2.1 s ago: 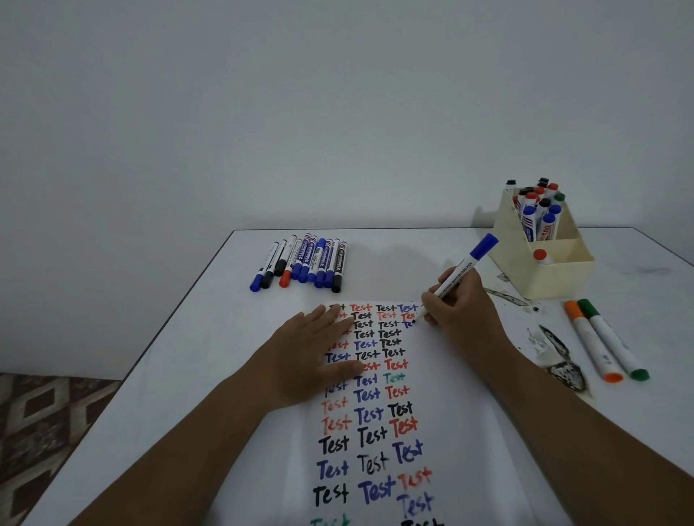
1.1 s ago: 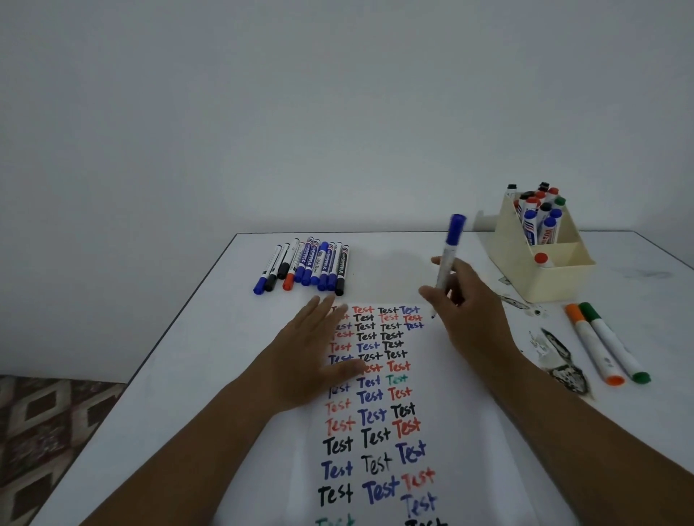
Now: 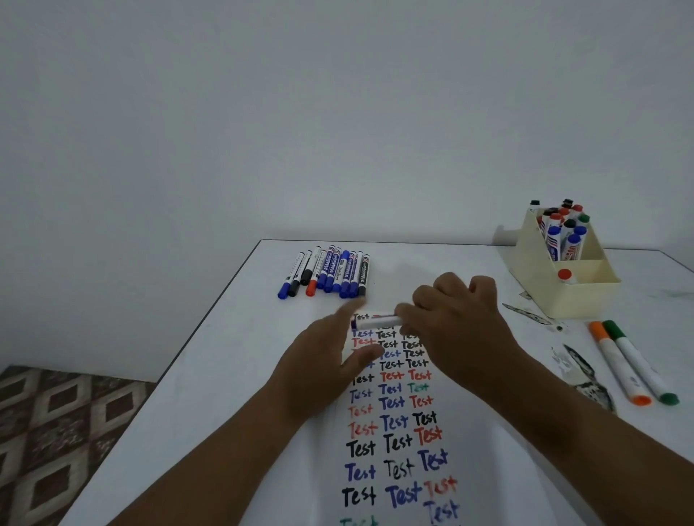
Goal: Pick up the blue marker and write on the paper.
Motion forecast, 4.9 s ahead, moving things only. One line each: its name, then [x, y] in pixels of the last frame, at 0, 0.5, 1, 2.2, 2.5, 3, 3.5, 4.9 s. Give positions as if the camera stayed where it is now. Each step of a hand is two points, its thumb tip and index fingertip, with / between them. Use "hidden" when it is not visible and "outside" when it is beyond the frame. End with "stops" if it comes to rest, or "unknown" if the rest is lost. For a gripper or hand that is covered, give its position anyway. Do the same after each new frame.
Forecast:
blue-capped whiteboard marker: [390, 321] [408, 297] [389, 316] [570, 186] [625, 197] [584, 237] stops
blue-capped whiteboard marker: [291, 275] [291, 275] [291, 275] [291, 275] [291, 275] [291, 275] [291, 275] [386, 279]
left hand: [379, 340]/[367, 299] [365, 333]/[359, 288] [358, 333]/[364, 297] [384, 356]/[366, 317] [384, 356]/[366, 319] [387, 354]/[367, 317] [362, 321]/[353, 305] [330, 304]/[340, 290]
right hand: [402, 332]/[409, 319] [395, 309]/[399, 294] [371, 328]/[379, 313] [567, 181]/[598, 131] [630, 190]/[646, 152] [573, 254]/[588, 207] [409, 340]/[400, 299] [415, 284]/[424, 260]

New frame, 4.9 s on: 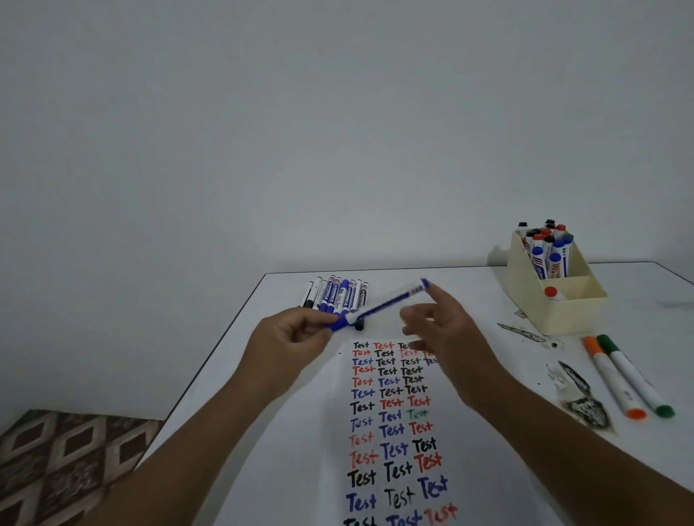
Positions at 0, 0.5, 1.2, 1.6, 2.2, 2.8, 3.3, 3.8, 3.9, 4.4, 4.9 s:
blue-capped whiteboard marker: [377, 307] [412, 321] [437, 319] [410, 345] [415, 362] [481, 308] [469, 321] [478, 318] [474, 321] [481, 318] [482, 318]
left hand: [325, 334]/[334, 320] [386, 336]/[389, 337] [366, 356]/[375, 323] [373, 354]/[378, 329] [387, 364]/[394, 345] [396, 413]/[383, 352] stops
right hand: [402, 311]/[413, 287] [421, 310]/[410, 310] [413, 321]/[414, 313] [401, 363]/[400, 338] [405, 384]/[409, 363] [444, 330]/[461, 315] [438, 345]/[447, 340] [446, 339]/[456, 334] [442, 343]/[452, 338] [449, 340]/[459, 335] [452, 341]/[461, 335]

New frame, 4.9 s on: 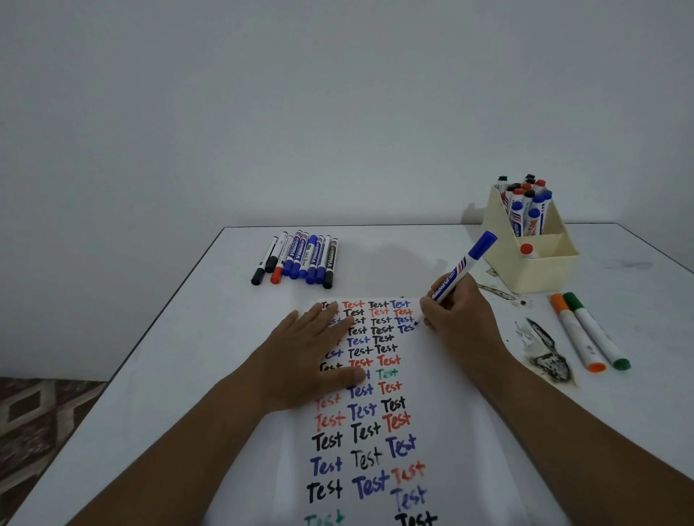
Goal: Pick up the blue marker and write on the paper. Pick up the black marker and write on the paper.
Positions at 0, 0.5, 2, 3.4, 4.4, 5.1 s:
blue-capped whiteboard marker: [457, 274] [459, 270] [380, 284] [456, 241] [548, 213] [554, 212]
left hand: [362, 372]/[352, 311] [363, 369]/[349, 306] [328, 319]/[322, 276] [349, 342]/[325, 293] [351, 337]/[331, 303] [259, 269]/[248, 263]
right hand: [424, 299]/[433, 293] [425, 290]/[435, 283] [366, 299]/[362, 287] [444, 250]/[466, 204] [533, 232]/[559, 182] [349, 366]/[350, 316]

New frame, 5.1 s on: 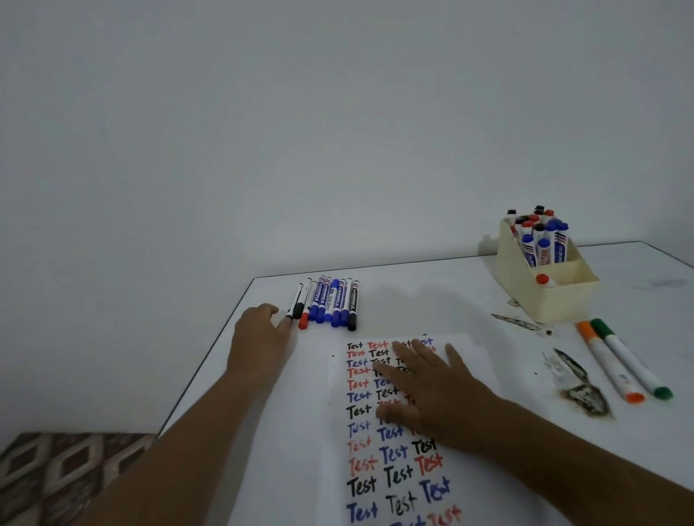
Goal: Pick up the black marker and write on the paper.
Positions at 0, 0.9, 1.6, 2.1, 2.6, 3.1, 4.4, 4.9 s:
black-capped whiteboard marker: [293, 306] [357, 295] [404, 311] [408, 337] [397, 354] [400, 365] [462, 319] [468, 319]
left hand: [287, 316]/[277, 311] [311, 325]/[318, 309] [382, 334]/[382, 310] [359, 354]/[363, 331] [366, 357]/[371, 345] [374, 367]/[378, 361] [399, 408]/[383, 352] [398, 410]/[382, 353]
right hand: [377, 408]/[374, 357] [387, 318]/[400, 289] [408, 303]/[399, 301] [401, 353]/[399, 330] [411, 379]/[402, 344] [409, 388]/[408, 357] [435, 347]/[449, 327] [439, 347]/[453, 326]

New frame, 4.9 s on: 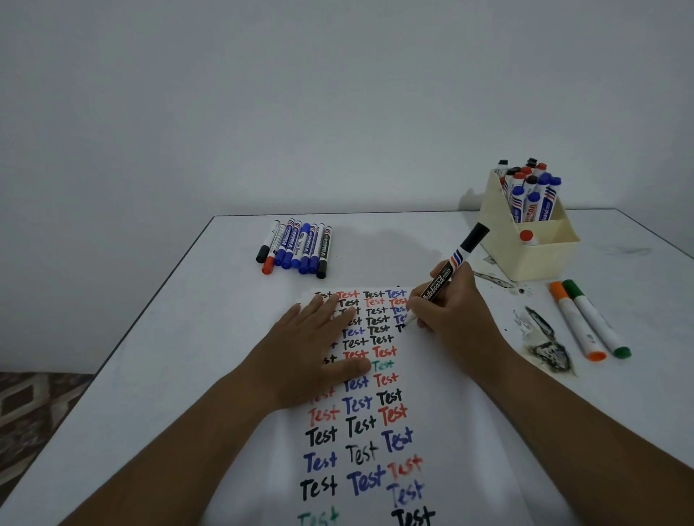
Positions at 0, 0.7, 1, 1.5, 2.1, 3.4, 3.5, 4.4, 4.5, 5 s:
black-capped whiteboard marker: [449, 271] [451, 271] [456, 270] [453, 261] [360, 316] [376, 286] [372, 291] [503, 195] [550, 170] [587, 163]
left hand: [366, 360]/[353, 302] [366, 361]/[354, 303] [365, 361]/[353, 302] [368, 353]/[346, 289] [344, 327]/[336, 308] [324, 312]/[336, 294] [326, 314]/[337, 298] [353, 331]/[328, 287] [356, 335]/[331, 291] [356, 334]/[334, 297]
right hand: [414, 299]/[432, 278] [420, 297]/[434, 279] [425, 296]/[439, 276] [422, 283]/[433, 253] [380, 331]/[380, 303] [365, 299]/[368, 283] [357, 305]/[360, 291] [492, 195]/[544, 127] [537, 173]/[583, 107] [592, 154]/[601, 125]

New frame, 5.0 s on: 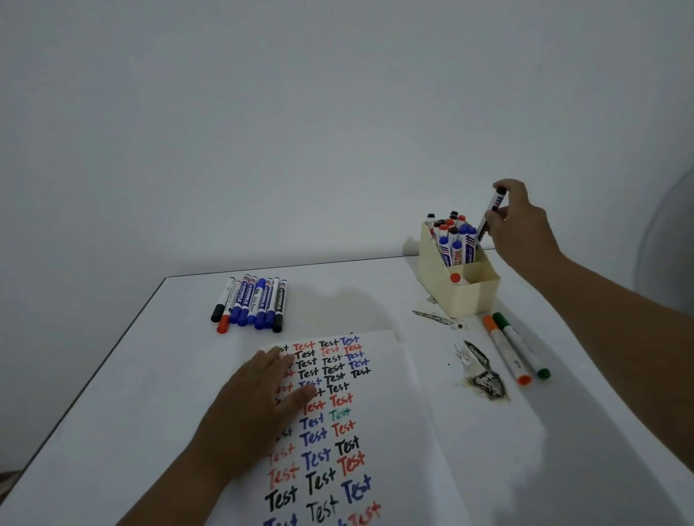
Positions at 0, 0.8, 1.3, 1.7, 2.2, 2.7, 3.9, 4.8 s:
black-capped whiteboard marker: [489, 218] [475, 235] stops
black-capped white marker: [223, 299] [223, 299] [223, 299] [209, 302] [197, 311] [271, 302] [348, 332] [322, 368]
left hand: [312, 386]/[290, 350] [300, 365]/[286, 343] [203, 312]/[214, 299] [205, 311]/[193, 326] [187, 322]/[180, 316] [248, 326]/[260, 316] [277, 365]/[283, 331] [293, 378]/[303, 357]
right hand: [494, 210]/[496, 188] [341, 351]/[328, 301] [310, 405]/[305, 355] [309, 403]/[305, 355] [310, 403]/[306, 356] [317, 333]/[331, 287] [322, 352]/[336, 331] [322, 397]/[326, 373]

